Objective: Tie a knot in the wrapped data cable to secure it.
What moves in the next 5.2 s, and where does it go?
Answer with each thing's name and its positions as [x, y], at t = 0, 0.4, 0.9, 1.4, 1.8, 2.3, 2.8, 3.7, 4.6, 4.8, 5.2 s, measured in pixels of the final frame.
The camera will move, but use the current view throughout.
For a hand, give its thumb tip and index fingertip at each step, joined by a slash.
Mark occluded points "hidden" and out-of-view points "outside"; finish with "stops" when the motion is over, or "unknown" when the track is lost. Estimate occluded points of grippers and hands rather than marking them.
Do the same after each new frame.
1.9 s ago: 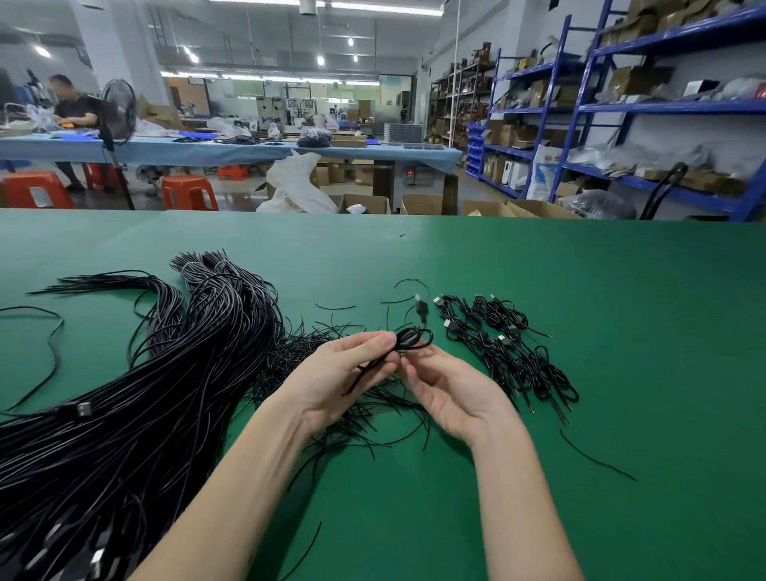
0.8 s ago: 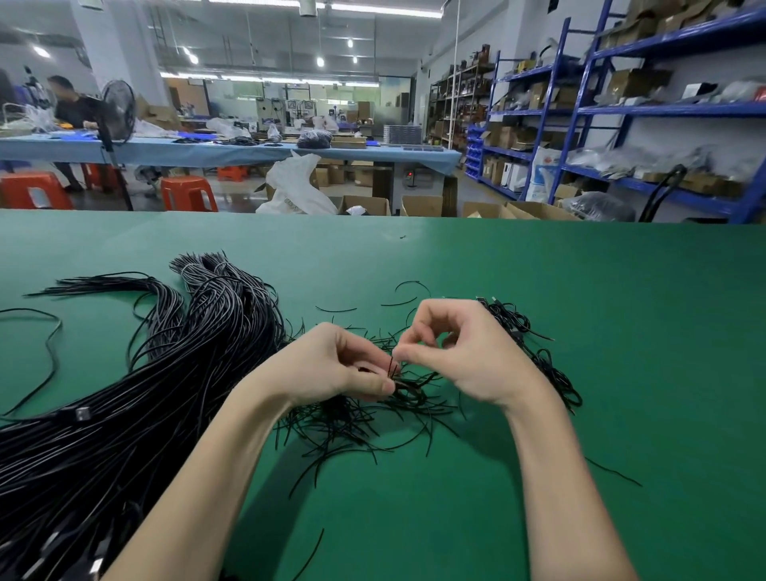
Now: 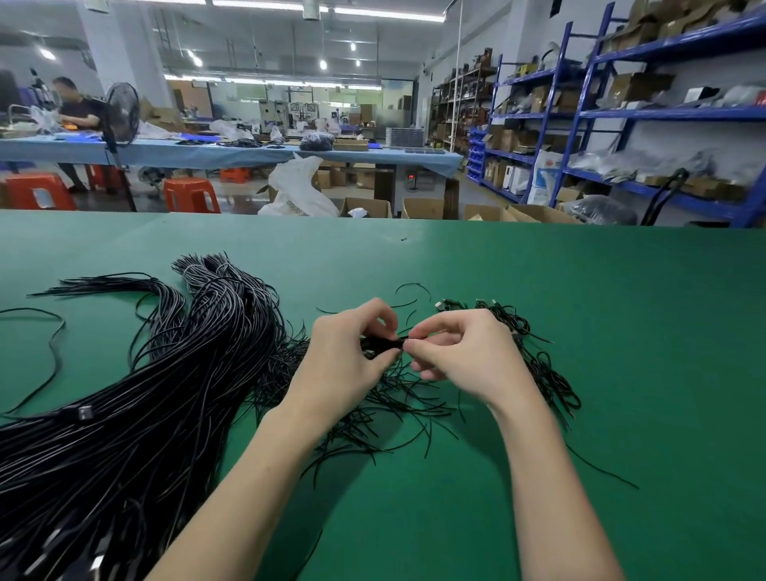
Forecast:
coiled black USB cable: [388, 345] [396, 353] [410, 360] [411, 368] [418, 369] [398, 350] [395, 344] [388, 349] [395, 331] [389, 333] [389, 337]
left hand: [398, 352]/[394, 331] [405, 359]/[415, 345] [416, 368]/[425, 355] [423, 375]/[432, 368] [425, 378]/[432, 370] [400, 356]/[410, 351] [406, 346]/[410, 348] [400, 349]/[406, 343] [398, 327]/[393, 321] [389, 333]/[385, 325] [391, 339]/[393, 328]
right hand: [407, 346]/[408, 341] [417, 343]/[413, 354] [423, 333]/[416, 346] [423, 338]/[419, 348] [426, 333]/[424, 343] [419, 331]/[413, 339] [422, 340]/[415, 343] [406, 346]/[407, 348] [408, 326]/[405, 329] [402, 329]/[399, 332] [398, 333]/[396, 337]

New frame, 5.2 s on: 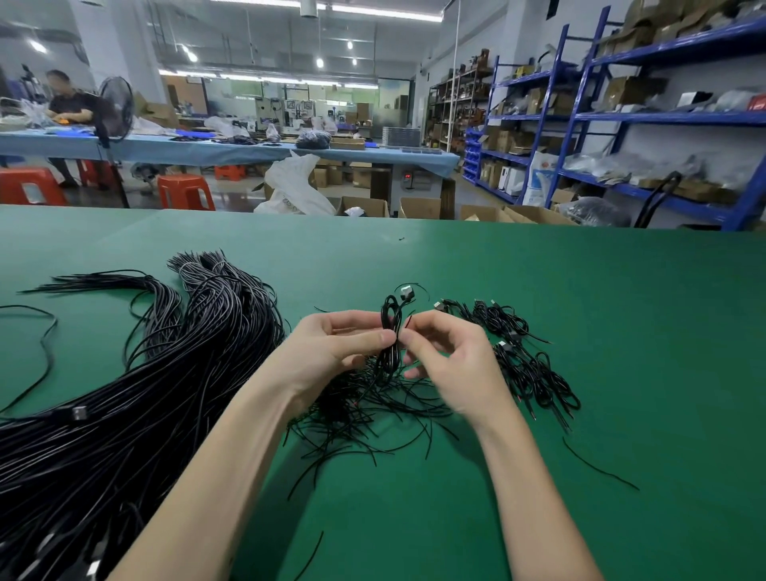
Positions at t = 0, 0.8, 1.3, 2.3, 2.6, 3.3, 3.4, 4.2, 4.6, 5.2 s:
coiled black USB cable: [390, 337] [410, 352] [396, 325] [378, 333] [384, 340] [376, 333] [380, 335] [380, 342] [391, 343] [378, 333]
black twist tie: [406, 326] [407, 320] [408, 316] [391, 323] [393, 340] [389, 333] hidden hidden hidden hidden
left hand: [393, 339]/[394, 328] [391, 345]/[419, 331] [402, 325]/[398, 317] [389, 327]/[394, 333] [392, 346]/[395, 328] [390, 335]/[388, 345] [389, 340]/[389, 339] [385, 344]/[392, 344] [394, 350]/[398, 338] [385, 340]/[396, 345]
right hand: [399, 333]/[398, 337] [416, 349]/[406, 343] [408, 321]/[409, 323] [389, 327]/[390, 332] [395, 337]/[391, 338] [392, 334]/[392, 337] [393, 335]/[392, 340] [391, 334]/[395, 343] [401, 343]/[398, 347] [388, 333]/[390, 335]

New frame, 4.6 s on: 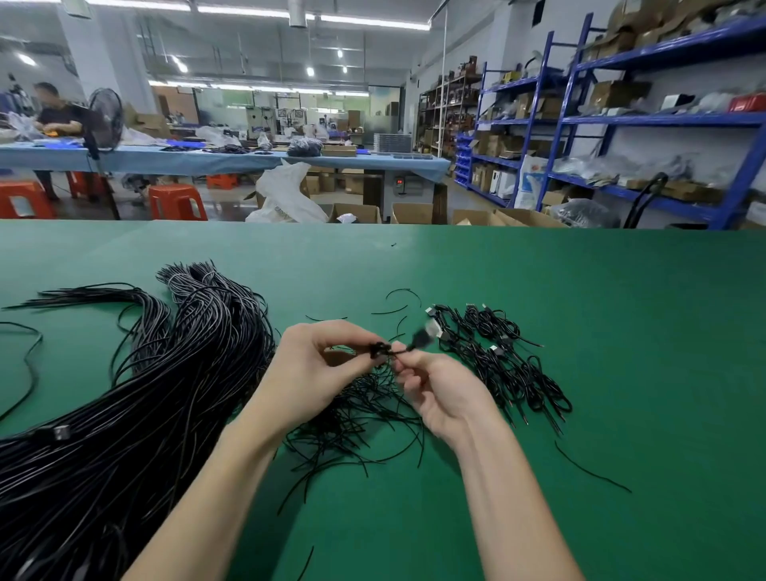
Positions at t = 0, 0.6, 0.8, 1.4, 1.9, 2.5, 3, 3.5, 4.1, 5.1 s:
coiled black USB cable: [381, 351] [366, 342] [362, 337] [355, 344] [375, 340] [359, 335] [354, 333] [366, 334] [371, 348] [430, 369]
left hand: [383, 359]/[387, 346] [374, 349]/[386, 353] [376, 348]/[377, 341] [364, 329]/[378, 353] [378, 351]/[381, 340] [368, 325]/[376, 330] [366, 329]/[365, 336] [374, 333]/[371, 334] [376, 341]/[373, 345] [370, 366]/[372, 346]
right hand: [391, 350]/[388, 355] [376, 341]/[378, 344] [381, 334]/[380, 341] [370, 342]/[371, 346] [381, 358]/[374, 356] [383, 330]/[382, 334] [375, 338]/[376, 339] [373, 348]/[370, 353] [377, 345]/[373, 342] [428, 355]/[428, 345]

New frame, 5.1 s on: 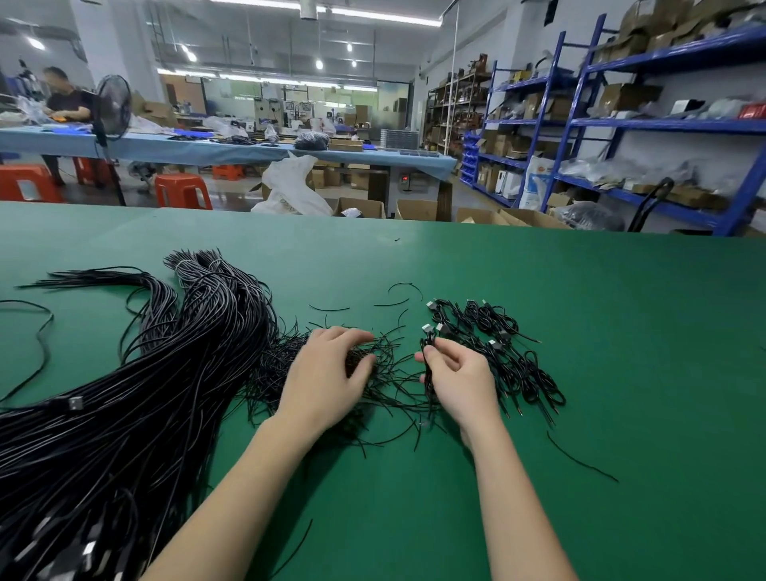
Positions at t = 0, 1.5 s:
coiled black USB cable: [430, 359] [459, 348]
left hand: [372, 354]/[374, 335] [361, 365]/[357, 355]
right hand: [428, 346]/[428, 336] [466, 359]/[456, 347]

